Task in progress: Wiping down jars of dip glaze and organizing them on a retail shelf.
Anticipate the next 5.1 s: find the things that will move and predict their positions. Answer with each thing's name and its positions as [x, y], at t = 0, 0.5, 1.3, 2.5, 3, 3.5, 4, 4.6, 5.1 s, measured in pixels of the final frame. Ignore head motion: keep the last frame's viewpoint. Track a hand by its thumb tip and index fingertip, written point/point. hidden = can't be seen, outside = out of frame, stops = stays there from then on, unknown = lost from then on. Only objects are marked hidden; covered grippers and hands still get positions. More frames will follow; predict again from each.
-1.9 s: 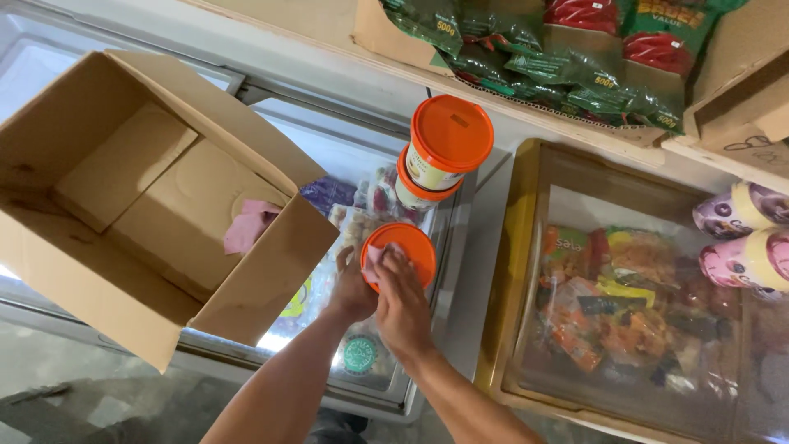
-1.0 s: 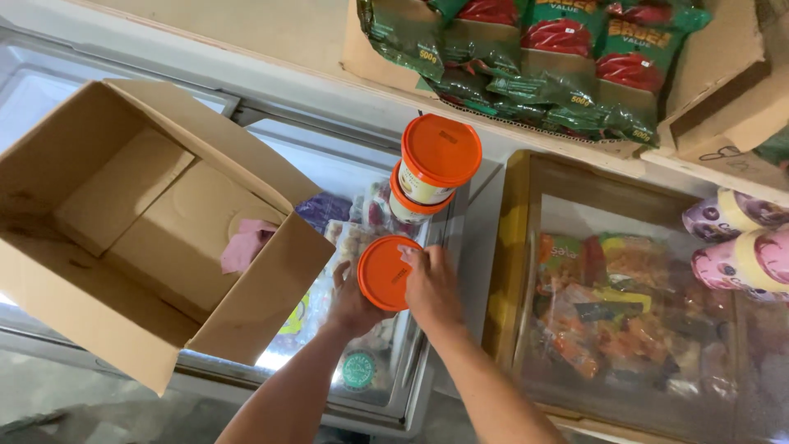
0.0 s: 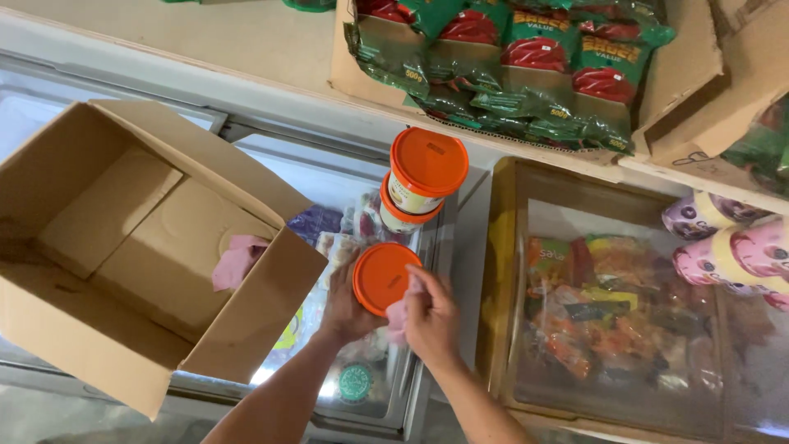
tiramisu glaze tub with orange lid: [386, 281] [428, 313] [438, 266] hidden hidden hidden hidden hidden hidden
left hand: [393, 300]/[376, 254] [427, 306]/[425, 272] [450, 280]/[419, 228] unknown
right hand: [400, 299]/[397, 280] [481, 261]/[429, 269] [473, 289]/[438, 267] unknown

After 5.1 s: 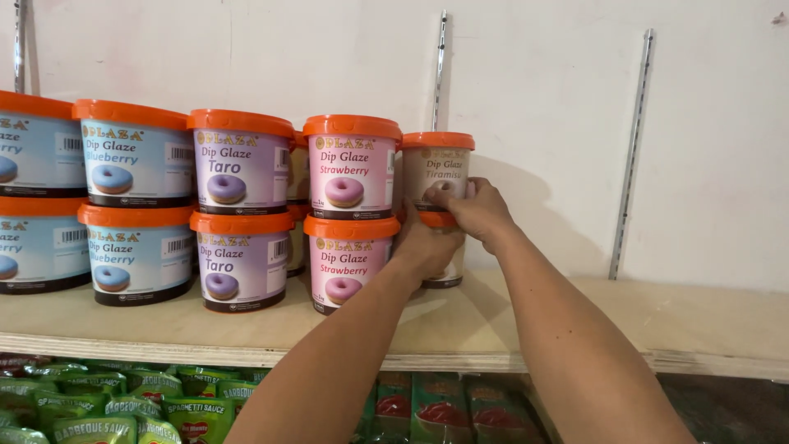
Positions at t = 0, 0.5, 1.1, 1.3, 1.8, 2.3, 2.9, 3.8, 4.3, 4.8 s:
small pink wiping cloth: hidden hidden hidden hidden [500, 369] outside outside outside outside outside
left hand: [465, 236]/[406, 194] [453, 240]/[411, 189] [458, 269]/[402, 200] [453, 278]/[429, 273] [464, 351]/[443, 355] outside outside outside outside outside
right hand: [426, 195]/[460, 186] [425, 193]/[467, 187] [447, 243]/[468, 262] [468, 304]/[467, 299] [500, 417]/[490, 375] outside outside outside outside outside

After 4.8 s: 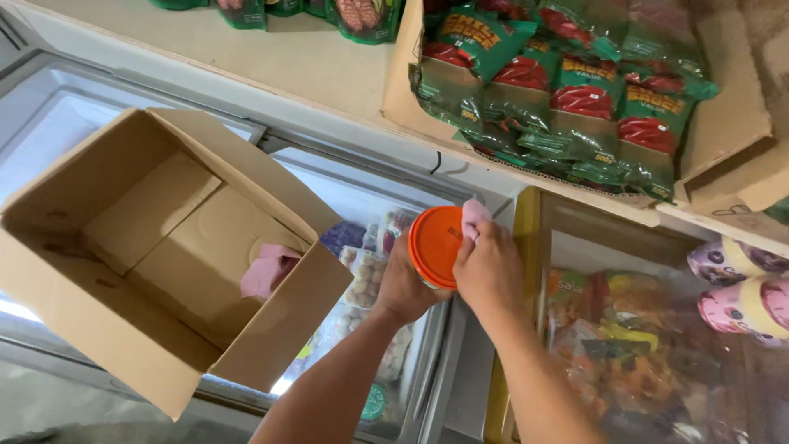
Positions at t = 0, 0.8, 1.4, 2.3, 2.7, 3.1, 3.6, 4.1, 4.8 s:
green tea glaze tub with orange lid: [443, 249] [437, 251] [452, 243] [439, 228] [451, 312] [454, 308] [470, 362] [464, 375] [478, 421]
small pink wiping cloth: [473, 218] [432, 220] [425, 251] [515, 249] [499, 257] [501, 328] [510, 339] hidden hidden
left hand: [454, 288]/[435, 228] [453, 289]/[431, 234] [450, 279]/[435, 239] [465, 251]/[435, 211] [460, 323]/[461, 285] [475, 329]/[447, 286] [469, 369]/[491, 338] [497, 412]/[445, 328] outside/[445, 393]
right hand: [462, 242]/[474, 228] [446, 218]/[449, 210] [426, 246]/[432, 242] [515, 257]/[523, 234] [520, 254]/[478, 257] [485, 320]/[515, 287] [503, 343]/[477, 329] [438, 377]/[415, 356] [499, 411]/[460, 387]

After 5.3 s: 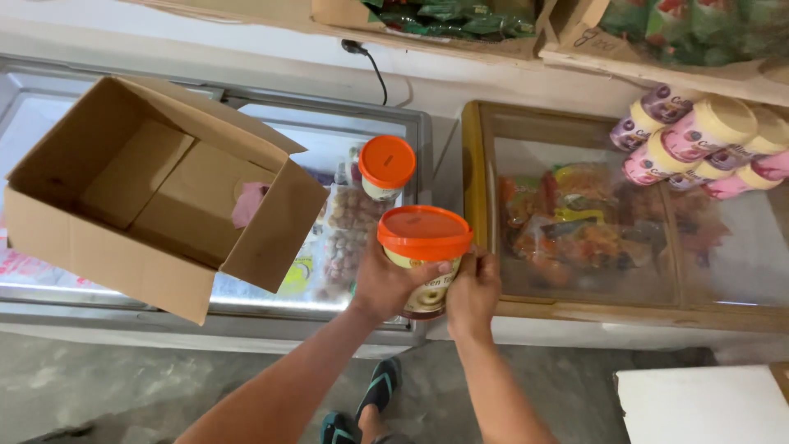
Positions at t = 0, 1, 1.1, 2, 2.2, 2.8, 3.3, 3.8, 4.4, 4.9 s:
green tea glaze tub with orange lid: [423, 259] outside outside outside outside outside outside outside outside outside
small pink wiping cloth: hidden [574, 85] [626, 11] outside outside outside outside hidden hidden outside
left hand: [446, 267]/[410, 222] [611, 1]/outside outside outside outside outside outside outside outside outside
right hand: [471, 247]/[460, 249] [543, 71]/outside outside outside outside outside outside outside outside outside

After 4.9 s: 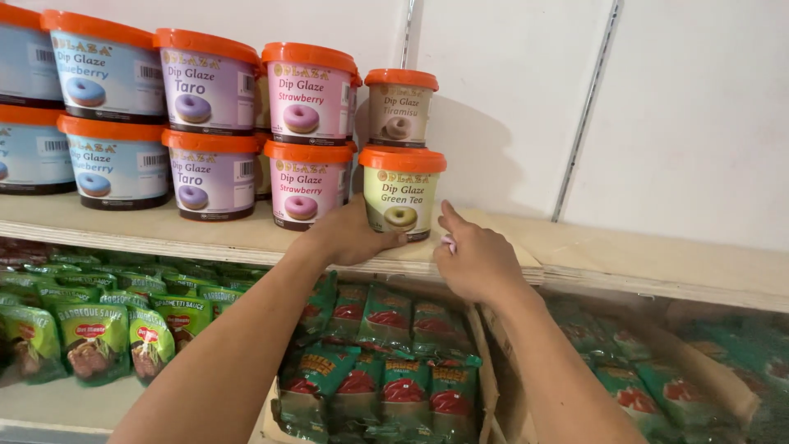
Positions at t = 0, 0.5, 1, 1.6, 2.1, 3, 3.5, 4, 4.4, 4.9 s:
small pink wiping cloth: [449, 244] [435, 306] [416, 384] outside outside outside outside outside outside outside
left hand: [405, 242]/[367, 205] [404, 237]/[357, 194] [370, 331]/[370, 318] outside outside outside outside outside outside outside
right hand: [445, 251]/[445, 200] [442, 251]/[429, 213] [428, 367]/[417, 329] outside outside outside outside outside outside outside

